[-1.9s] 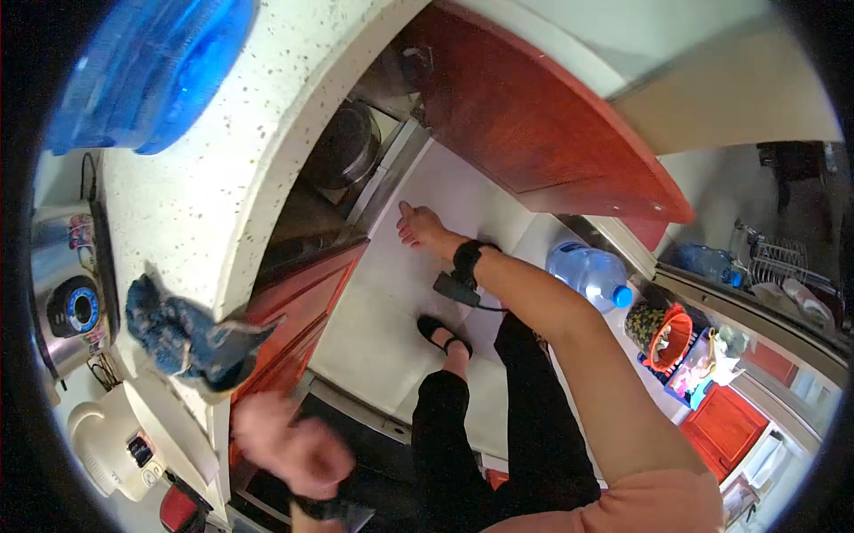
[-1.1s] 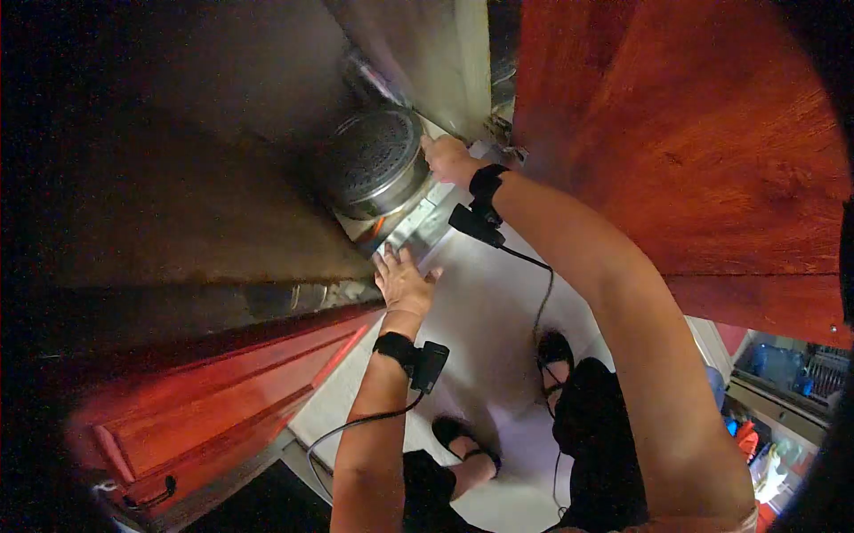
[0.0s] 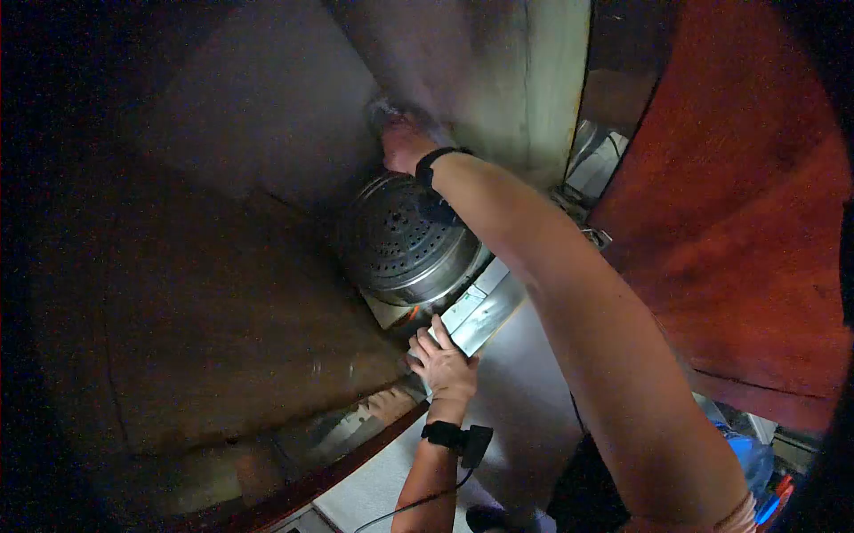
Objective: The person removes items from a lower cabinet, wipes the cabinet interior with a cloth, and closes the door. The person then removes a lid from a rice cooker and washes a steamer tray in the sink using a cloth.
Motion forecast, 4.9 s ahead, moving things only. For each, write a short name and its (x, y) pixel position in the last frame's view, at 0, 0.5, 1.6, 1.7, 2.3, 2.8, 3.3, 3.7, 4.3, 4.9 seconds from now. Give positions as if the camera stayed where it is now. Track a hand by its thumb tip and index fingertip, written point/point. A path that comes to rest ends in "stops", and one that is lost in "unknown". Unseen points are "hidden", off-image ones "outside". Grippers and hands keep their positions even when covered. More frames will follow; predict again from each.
clear plastic bag: (387, 112) hidden (405, 132) (399, 129) (366, 169) (353, 195) (331, 209) (313, 204) (354, 175) (365, 176)
yellow and silver spray can: hidden hidden hidden hidden (365, 187) (329, 202) (297, 220) (275, 213) (303, 200) (336, 185)
silver and brown spray can: hidden hidden hidden hidden hidden hidden hidden (286, 206) (324, 178) (334, 178)
left hand: (477, 358)/(431, 318) (482, 363)/(434, 322) (483, 358)/(438, 319) (482, 356)/(438, 317) (449, 335)/(415, 311) (302, 263)/(327, 237) (280, 265)/(297, 254) (317, 271)/(336, 265) (307, 247)/(334, 220) (358, 255)/(377, 246)
right hand: (388, 153)/(392, 144) (378, 124)/(379, 116) (406, 134)/(392, 102) (401, 125)/(385, 94) (349, 112)/(359, 80) (284, 116)/(324, 108) (236, 143)/(283, 129) (198, 167)/(218, 129) (267, 116)/(346, 97) (262, 100)/(299, 86)

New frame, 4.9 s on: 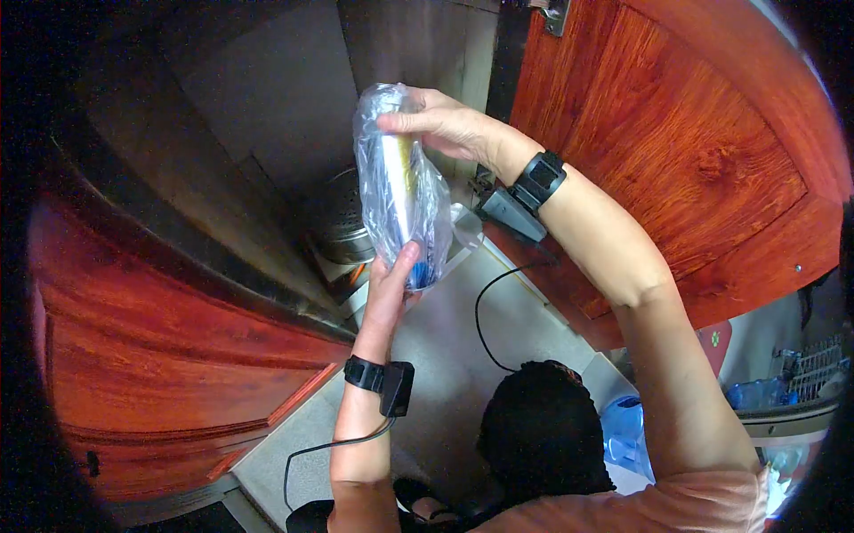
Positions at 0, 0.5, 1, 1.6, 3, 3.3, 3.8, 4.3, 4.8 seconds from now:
clear plastic bag: (403, 187) (397, 184) (404, 210) (396, 217) (384, 217) (391, 213) (401, 227) (431, 220) (420, 252)
yellow and silver spray can: (404, 193) hidden hidden hidden (377, 223) (379, 225) (387, 238) (420, 220) (423, 262)
silver and brown spray can: (394, 187) (396, 188) (407, 214) (400, 220) (410, 227) (419, 220) (417, 239) (416, 256) (415, 272)
left hand: (412, 245)/(412, 240) (427, 244)/(393, 225) (385, 220)/(410, 218) (366, 227)/(395, 222) (396, 259)/(402, 236) (391, 266)/(407, 240) (373, 253)/(397, 239) (446, 268)/(421, 252) (394, 240)/(396, 237)
right hand: (376, 121)/(370, 110) (371, 152)/(384, 123) (378, 161)/(372, 157) (391, 209)/(373, 177) (403, 204)/(388, 181) (410, 163)/(409, 155) (395, 174)/(395, 181) (409, 172)/(417, 189) (411, 175)/(418, 188)

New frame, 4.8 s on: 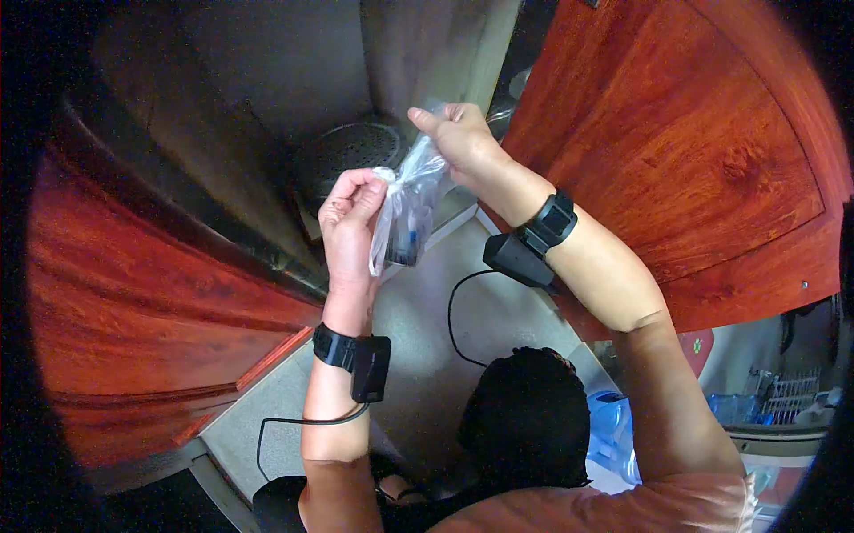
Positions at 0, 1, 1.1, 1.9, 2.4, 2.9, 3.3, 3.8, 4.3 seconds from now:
clear plastic bag: (411, 200) (434, 252) (434, 260) (416, 249) (430, 219) (430, 202) (429, 233) (427, 210) (425, 222)
silver and brown spray can: (402, 224) (439, 284) (433, 288) (430, 259) (429, 244) (440, 228) (444, 246) (415, 222) (420, 249)
left hand: (379, 180)/(383, 178) (412, 217)/(413, 198) (433, 223)/(428, 201) (430, 228)/(425, 221) (392, 208)/(397, 200) (369, 196)/(386, 190) (418, 232)/(416, 215) (407, 216)/(396, 204) (439, 254)/(436, 236)
right hand: (408, 109)/(416, 126) (421, 191)/(432, 199) (429, 180)/(445, 193) (443, 211)/(428, 196) (471, 169)/(469, 182) (448, 157)/(472, 166) (436, 164)/(430, 183) (443, 148)/(434, 161) (417, 176)/(408, 168)

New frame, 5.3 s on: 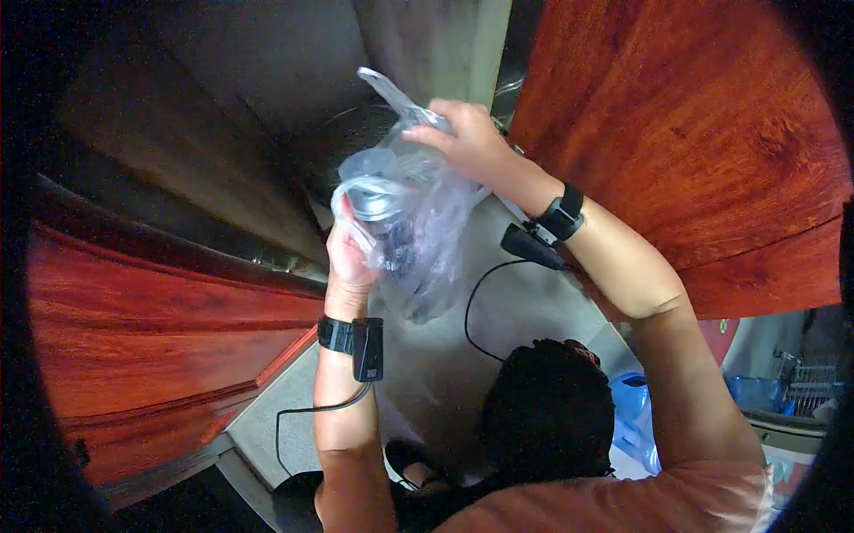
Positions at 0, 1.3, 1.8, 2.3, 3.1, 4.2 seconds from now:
clear plastic bag: (420, 227) (418, 257) (433, 269) (433, 263) (435, 240) (406, 234)
silver and brown spray can: (383, 220) (383, 218) (385, 224) (385, 219) (431, 175) (403, 160)
left hand: (338, 196)/(371, 178) (307, 185)/(371, 174) (307, 198)/(363, 184) (312, 194)/(371, 177) (305, 188)/(412, 159) (352, 177)/(391, 147)
right hand: (411, 139)/(428, 132) (406, 284)/(418, 224) (441, 321)/(424, 242) (438, 309)/(427, 245) (454, 265)/(468, 202) (437, 257)/(450, 192)

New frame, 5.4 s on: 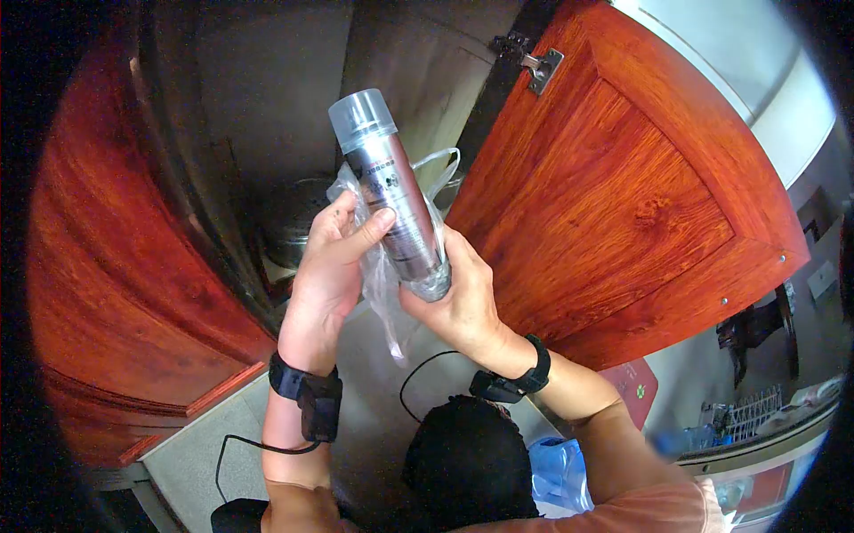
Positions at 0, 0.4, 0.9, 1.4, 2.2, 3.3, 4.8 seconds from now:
clear plastic bag: (383, 260) (387, 269) (388, 262) (373, 275) (354, 286) (353, 298) (362, 291)
silver and brown spray can: (392, 196) (398, 203) (399, 199) (387, 210) (366, 226) (361, 235) (373, 240)
left hand: (392, 215)/(392, 190) (397, 218)/(398, 191) (398, 212)/(398, 186) (388, 226)/(387, 200) (363, 245)/(366, 217) (361, 249)/(361, 228) (371, 250)/(372, 233)
right hand: (411, 285)/(427, 229) (419, 294)/(437, 239) (421, 285)/(440, 233) (398, 299)/(414, 245) (371, 310)/(388, 266) (366, 314)/(381, 280) (380, 308)/(395, 276)

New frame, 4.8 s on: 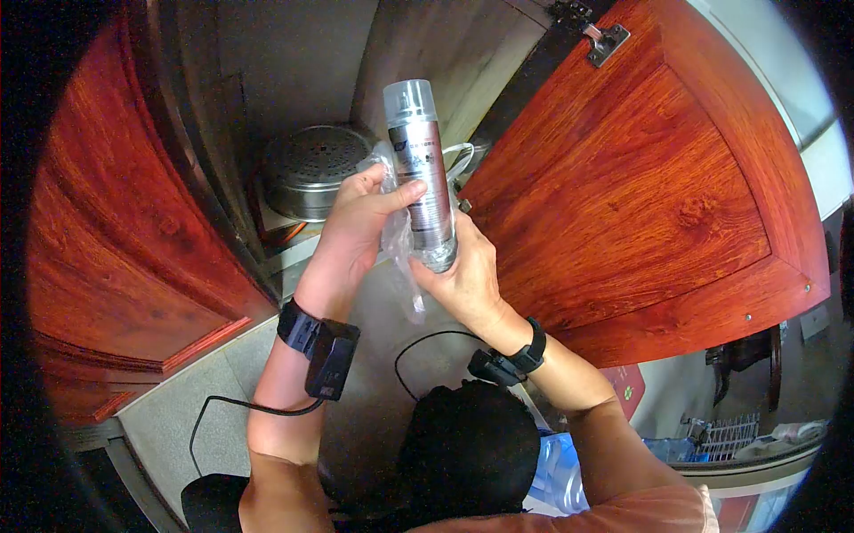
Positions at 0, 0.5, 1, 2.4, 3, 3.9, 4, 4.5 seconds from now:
clear plastic bag: (400, 233) (400, 229) (412, 224) (415, 219) (439, 207) (431, 204) (430, 204) (436, 231)
yellow and silver spray can: hidden hidden hidden (366, 181) (403, 153) (398, 180) (396, 180) (419, 209)
left hand: (421, 185)/(421, 170) (421, 182)/(420, 169) (431, 178)/(430, 166) (352, 192)/(378, 141) (389, 151)/(405, 150) (375, 162)/(394, 161) (374, 164)/(393, 162) (413, 204)/(415, 186)
right hand: (417, 256)/(439, 221) (422, 249)/(445, 214) (436, 241)/(462, 204) (436, 238)/(418, 215) (426, 229)/(439, 201) (447, 236)/(453, 201) (447, 234)/(453, 201) (452, 188)/(455, 215)

